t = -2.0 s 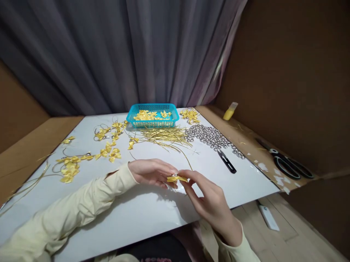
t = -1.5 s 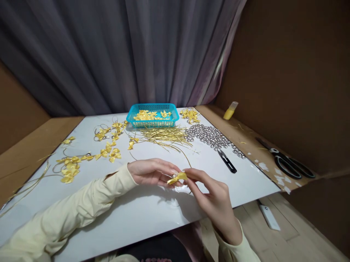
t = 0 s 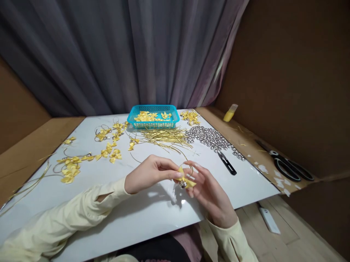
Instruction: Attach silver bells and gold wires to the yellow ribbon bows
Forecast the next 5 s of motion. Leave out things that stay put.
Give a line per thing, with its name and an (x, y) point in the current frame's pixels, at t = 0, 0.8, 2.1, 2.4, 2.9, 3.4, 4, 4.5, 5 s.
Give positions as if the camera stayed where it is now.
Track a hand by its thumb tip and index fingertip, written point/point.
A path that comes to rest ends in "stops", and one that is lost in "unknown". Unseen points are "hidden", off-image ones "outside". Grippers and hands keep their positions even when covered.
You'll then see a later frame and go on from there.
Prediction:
yellow ribbon bow with bell and gold loop: (184, 180) (183, 172) (179, 173) (181, 173) (183, 180) (182, 182) (207, 143) (215, 168) (208, 134)
left hand: (183, 176)/(183, 178) (182, 167)/(180, 174) (177, 161)/(168, 169) (181, 172)/(176, 186) (182, 173)/(176, 188) (185, 176)/(174, 190) (213, 138)/(206, 147) (231, 155)/(216, 159) (219, 123)/(211, 127)
right hand: (194, 165)/(185, 164) (185, 175)/(184, 185) (183, 173)/(178, 176) (184, 175)/(178, 178) (184, 187)/(180, 183) (185, 184)/(179, 189) (258, 165)/(248, 168) (224, 169)/(224, 160) (234, 164)/(232, 163)

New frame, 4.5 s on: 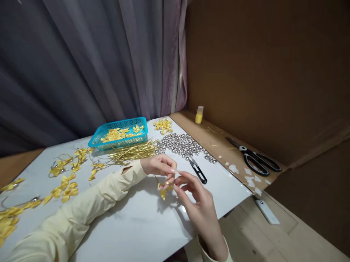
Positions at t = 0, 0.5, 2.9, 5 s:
yellow ribbon bow with bell and gold loop: (165, 189) (167, 145) hidden hidden
left hand: (176, 172)/(168, 177) (173, 132)/(170, 137) unknown
right hand: (177, 187)/(177, 175) (191, 176)/(192, 173) unknown

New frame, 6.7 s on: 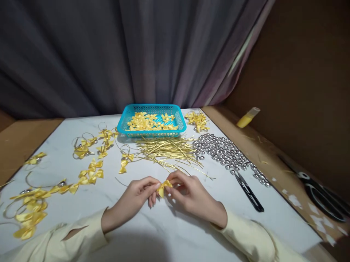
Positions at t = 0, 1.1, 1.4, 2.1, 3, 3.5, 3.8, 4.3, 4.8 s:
yellow ribbon bow: (164, 187) (135, 162) (133, 169) stops
thin gold wire: hidden (164, 203) (166, 203) (186, 191) (172, 141) (173, 145) (176, 145) (182, 147) (177, 150)
left hand: (160, 184)/(162, 191) (138, 165)/(140, 157) (162, 209)/(169, 188) (160, 203)/(173, 196) (173, 147)/(182, 147) (178, 145)/(183, 154) (179, 153)/(179, 158) (175, 149)/(177, 159) (174, 151)/(176, 160)
right hand: (165, 190)/(165, 186) (171, 203)/(178, 200) (184, 181)/(185, 180) (199, 184)/(204, 183) (181, 138)/(164, 127) (179, 141)/(168, 138) (185, 145)/(179, 149) (202, 148)/(199, 158) (186, 151)/(186, 164)

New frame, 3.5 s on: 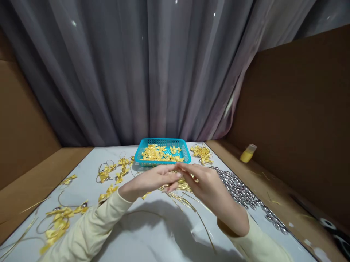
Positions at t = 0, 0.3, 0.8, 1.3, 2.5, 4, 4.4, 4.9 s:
thin gold wire: (179, 173) (181, 174) (186, 176) (182, 178) (184, 175) (192, 178) (191, 172) (191, 168)
small silver bell: hidden hidden hidden hidden hidden (215, 183) (204, 187) (214, 178)
left hand: (183, 173)/(187, 181) (183, 179)/(184, 183) (181, 176)/(182, 185) (180, 177)/(181, 185) (185, 180)/(181, 187) (196, 185)/(202, 183) (189, 169)/(188, 181) (188, 169)/(194, 170)
right hand: (184, 171)/(176, 168) (188, 174)/(184, 177) (202, 178)/(200, 187) (189, 180)/(189, 190) (195, 177)/(191, 183) (198, 177)/(195, 182) (204, 171)/(198, 180) (201, 169)/(196, 179)

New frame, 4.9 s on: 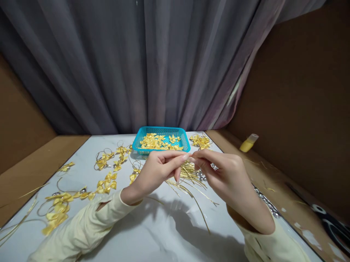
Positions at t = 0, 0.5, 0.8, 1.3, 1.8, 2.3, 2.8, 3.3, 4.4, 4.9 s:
thin gold wire: (190, 156) (190, 162) (191, 163) (189, 160) (185, 156) (188, 157) (187, 158) (184, 158) (184, 156) (184, 151)
small silver bell: (214, 167) (209, 171) (206, 173) (201, 176) (210, 167) (202, 175) (202, 176) hidden hidden (200, 165)
left hand: (187, 157)/(193, 158) (189, 167)/(190, 165) (188, 166)/(190, 170) (188, 159)/(189, 166) (183, 153)/(184, 159) (186, 156)/(187, 162) (184, 156)/(184, 161) (181, 157)/(184, 159) (183, 155)/(184, 161) (184, 151)/(184, 160)
right hand: (201, 157)/(195, 168) (199, 163)/(197, 172) (198, 162)/(194, 169) (188, 163)/(186, 168) (190, 159)/(191, 168) (190, 159)/(193, 165) (190, 159)/(192, 164) (189, 162)/(186, 170) (189, 160)/(183, 164) (189, 159)/(185, 148)

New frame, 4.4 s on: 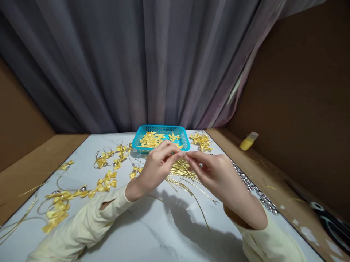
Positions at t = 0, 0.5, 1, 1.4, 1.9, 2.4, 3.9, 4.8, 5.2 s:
left hand: (182, 153)/(184, 159) (184, 149)/(184, 159) (185, 151)/(184, 160) (184, 153)/(184, 161) (183, 160)/(190, 155) (182, 161)/(187, 154) (183, 159)/(186, 162) stops
right hand: (189, 158)/(183, 162) (189, 158)/(185, 146) (189, 157)/(185, 161) (191, 157)/(187, 161) (192, 158)/(188, 162) (192, 160)/(188, 165) (193, 157)/(190, 158) (198, 162)/(186, 161) (199, 162)/(187, 161)

